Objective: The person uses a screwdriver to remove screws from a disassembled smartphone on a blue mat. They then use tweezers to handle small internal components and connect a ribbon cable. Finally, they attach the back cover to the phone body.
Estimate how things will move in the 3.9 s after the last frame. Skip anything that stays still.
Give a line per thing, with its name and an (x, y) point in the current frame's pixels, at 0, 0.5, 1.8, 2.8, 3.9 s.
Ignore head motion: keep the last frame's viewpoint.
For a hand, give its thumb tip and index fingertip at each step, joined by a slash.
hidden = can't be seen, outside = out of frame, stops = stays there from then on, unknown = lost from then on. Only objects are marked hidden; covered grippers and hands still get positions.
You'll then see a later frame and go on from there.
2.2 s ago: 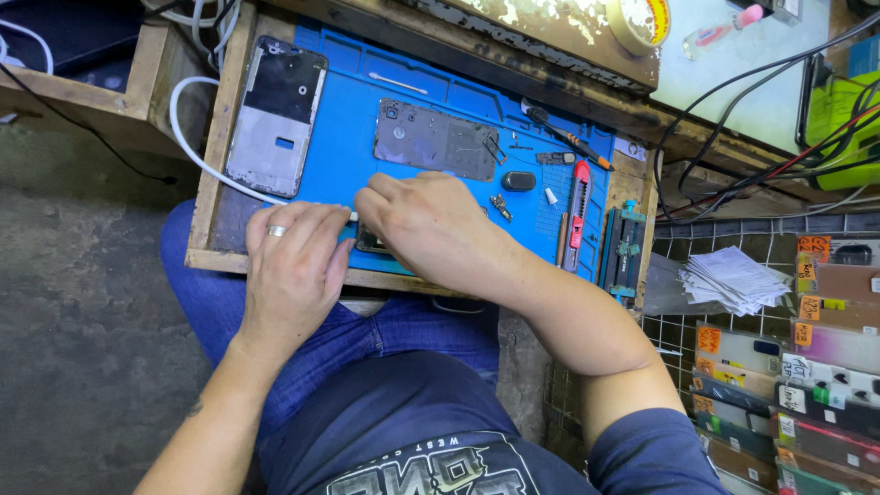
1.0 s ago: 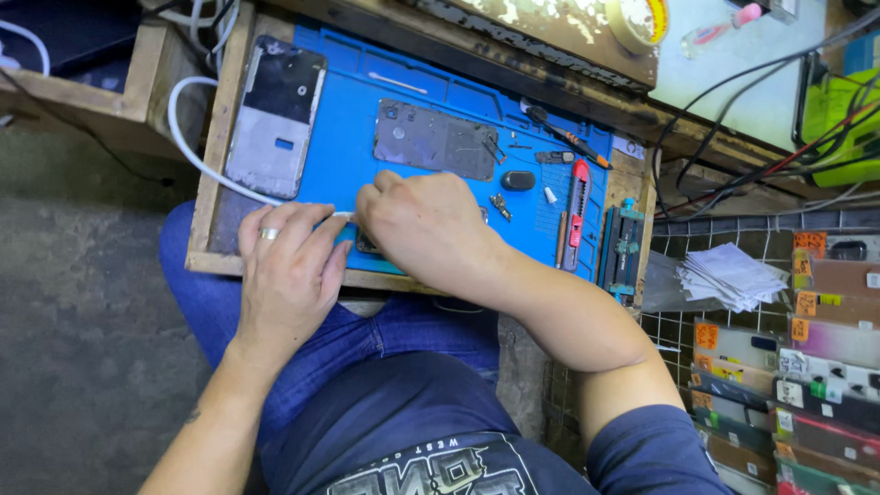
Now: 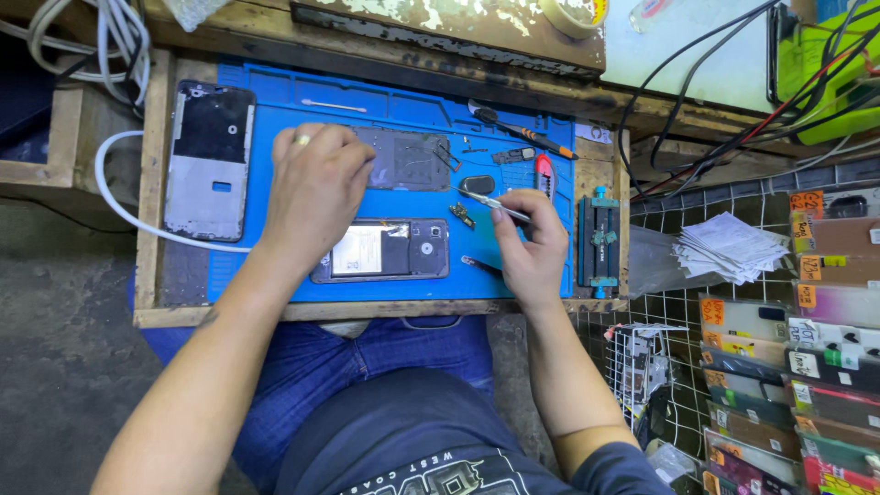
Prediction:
silver precision screwdriver: (495, 205) (510, 210) (381, 234) (328, 275) hidden
left hand: (373, 168)/(372, 160) (397, 145)/(387, 142) (316, 263)/(314, 258) (292, 307)/(303, 280) (287, 305)/(285, 281)
right hand: (495, 211)/(501, 204) (510, 217)/(518, 211) (380, 246)/(407, 197) (321, 285)/(312, 264) (289, 293)/(308, 279)

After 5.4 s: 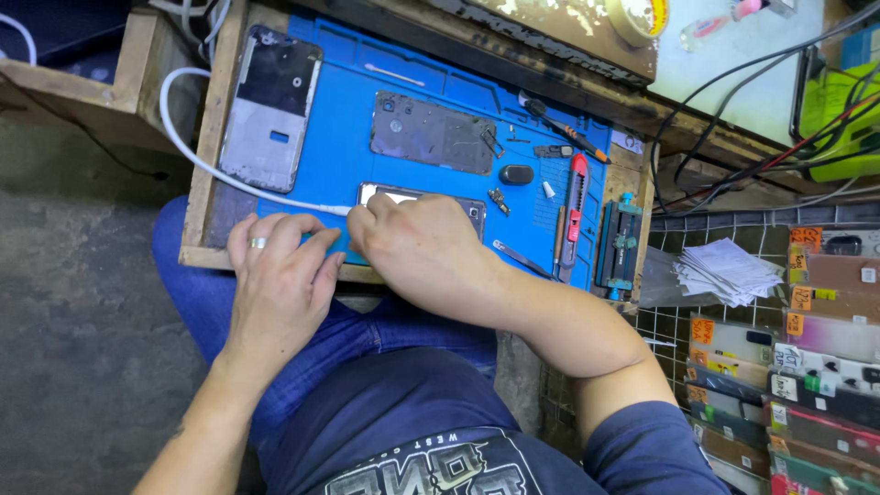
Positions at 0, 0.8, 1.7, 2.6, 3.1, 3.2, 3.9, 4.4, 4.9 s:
silver precision screwdriver: hidden (497, 196) (486, 212) (471, 225) (470, 228) (467, 229) (454, 225) stops
left hand: (340, 259)/(337, 236) (438, 130)/(435, 120) (428, 180)/(423, 179) (399, 238)/(398, 237) (399, 243)/(395, 238) (399, 243)/(395, 238) (387, 234)/(380, 231) (388, 239)/(383, 234) (390, 241)/(383, 237)
right hand: (367, 241)/(372, 230) (502, 209)/(508, 197) (500, 224)/(502, 214) (471, 237)/(515, 199) (470, 241)/(517, 203) (468, 242)/(513, 205) (451, 239)/(493, 200) (456, 240)/(499, 202) (455, 239)/(496, 195)

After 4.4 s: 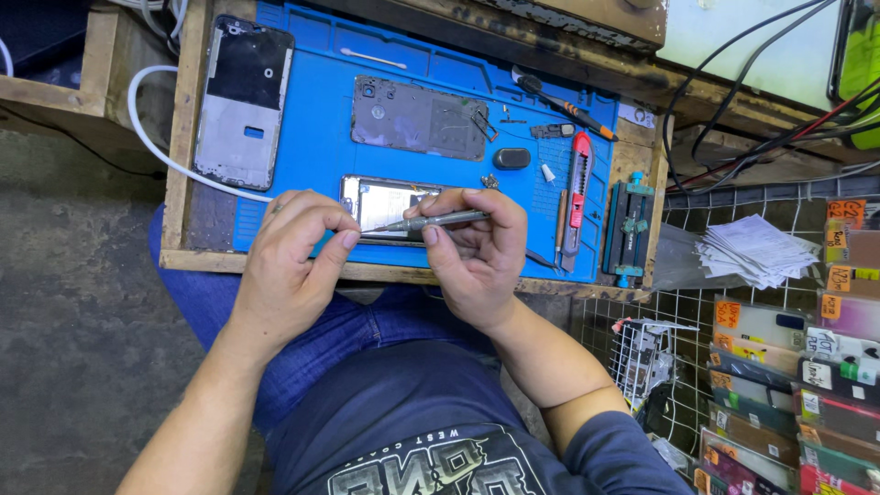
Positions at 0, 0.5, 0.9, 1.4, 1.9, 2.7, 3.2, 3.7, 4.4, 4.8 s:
silver precision screwdriver: (429, 220) (427, 220) (408, 234) (394, 235) hidden hidden hidden hidden hidden (537, 149)
left hand: (355, 235)/(350, 230) (357, 238)/(351, 233) (355, 250)/(353, 243) (331, 261)/(353, 237) (329, 260)/(349, 234) (320, 256)/(325, 231) (324, 255)/(327, 234) (324, 257)/(327, 238) (328, 264)/(333, 245) (381, 281)/(367, 229)
right hand: (429, 234)/(468, 192) (428, 232)/(464, 185) (399, 246)/(421, 208) (379, 243)/(387, 214) (370, 247)/(372, 228) (355, 244)/(362, 236) (352, 250)/(352, 236) (343, 249)/(348, 237) (340, 261)/(346, 242) (527, 154)/(545, 148)

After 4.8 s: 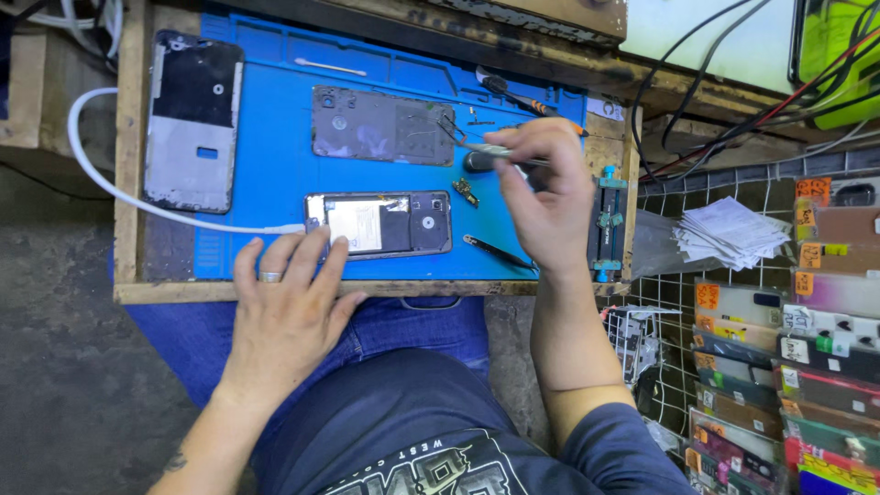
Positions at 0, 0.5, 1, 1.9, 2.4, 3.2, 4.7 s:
silver precision screwdriver: (506, 154) (552, 173) (552, 170) (554, 171) (555, 169) (556, 170) (525, 183)
left hand: (360, 297)/(341, 245) (354, 207)/(352, 187) (361, 109)/(357, 108) (374, 104)/(371, 105) (373, 109)/(375, 102) (318, 71)/(325, 73) (368, 158)/(343, 87)
right hand: (497, 160)/(513, 153) (540, 177)/(581, 165) (541, 175)/(584, 162) (540, 178)/(584, 164) (541, 176)/(585, 161) (542, 175)/(584, 161) (515, 183)/(546, 151)

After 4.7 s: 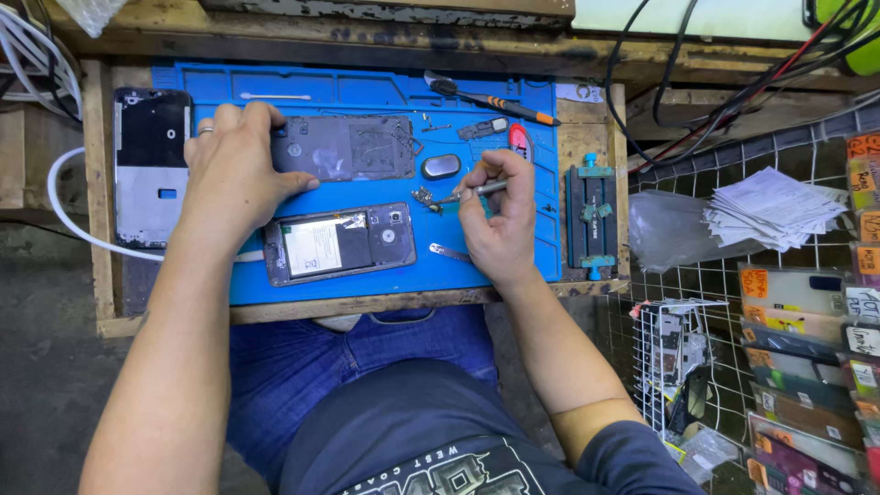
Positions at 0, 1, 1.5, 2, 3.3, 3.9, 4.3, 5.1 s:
opened smartphone body with battery: (340, 243) (340, 243) (340, 243) (340, 243) (334, 251) (345, 280) (273, 220) (252, 176)
silver precision screwdriver: (472, 193) (474, 186) (461, 161) hidden hidden hidden (461, 171) (390, 241)
dark phone back cover: (341, 147) (333, 158) (310, 153) (282, 148) (280, 164) stops
black SIM card tray: (411, 143) (411, 143) (411, 143) hidden (341, 188) (354, 174) (345, 183) (325, 202)
white charging cable: (76, 230) (76, 230) (76, 230) (76, 230) (76, 230) (96, 255) (109, 271) (99, 269)
left hand: (314, 186)/(277, 122) (287, 182)/(264, 154) (261, 173)/(241, 150) (236, 176)/(214, 143) (294, 291)/(266, 231) (328, 284)/(316, 259) (237, 247)/(240, 218) (214, 207)/(224, 180)
right hand: (465, 193)/(485, 156) (469, 187)/(488, 149) (439, 162)/(433, 145) (356, 136)/(358, 98) (358, 192)/(352, 178) (371, 177)/(361, 162) (437, 122)/(446, 93) (347, 219)/(347, 195)

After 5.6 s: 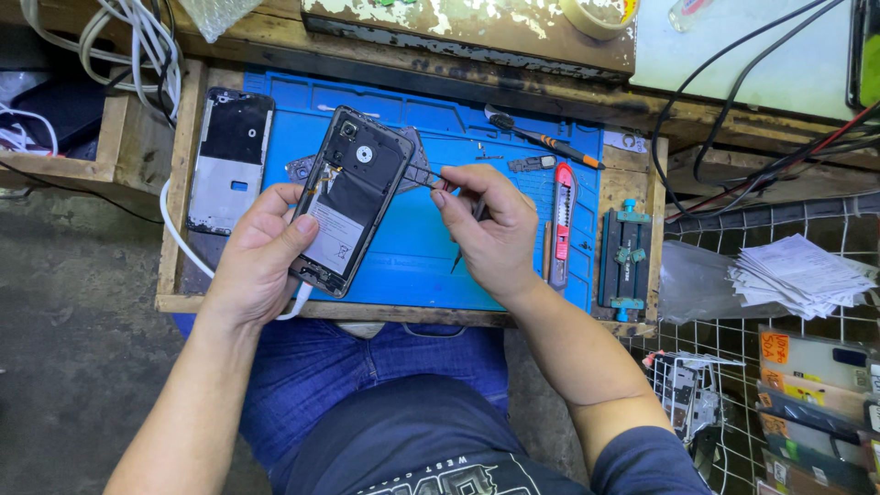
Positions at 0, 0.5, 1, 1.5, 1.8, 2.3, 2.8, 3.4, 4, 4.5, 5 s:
opened smartphone body with battery: (349, 201) (355, 202) (356, 201) (354, 201) (353, 210) (338, 245) (340, 245) (344, 242) (345, 264) (374, 260) (362, 254)
silver precision screwdriver: (467, 237) (468, 232) (481, 216) (477, 214) (478, 216) (494, 255) hidden hidden hidden hidden hidden
black SIM card tray: (425, 177) (429, 180) (424, 177) (422, 176) (424, 176) (428, 193) (414, 216) (412, 221) hidden hidden hidden
white charging cable: (180, 243) (183, 242) (183, 242) (185, 240) (184, 241) (169, 242) (167, 243) (169, 242) (165, 244) (151, 241) (153, 248)
left hand: (312, 218)/(321, 195) (316, 216)/(325, 194) (318, 215)/(326, 190) (323, 217)/(333, 170) (321, 219)/(341, 182) (305, 233)/(331, 232) (308, 236)/(333, 238) (318, 230)/(345, 230) (332, 257)/(351, 269) (351, 295)/(347, 281) (354, 279)/(355, 266)
right hand: (438, 196)/(445, 175) (452, 190)/(451, 183) (444, 199)/(437, 191) (437, 198)/(431, 192) (439, 198)/(435, 193) (446, 207)/(442, 182) (430, 227)/(424, 216) (421, 235)/(426, 232) (437, 250)/(425, 236) (435, 249)/(417, 234) (439, 244)/(413, 230)

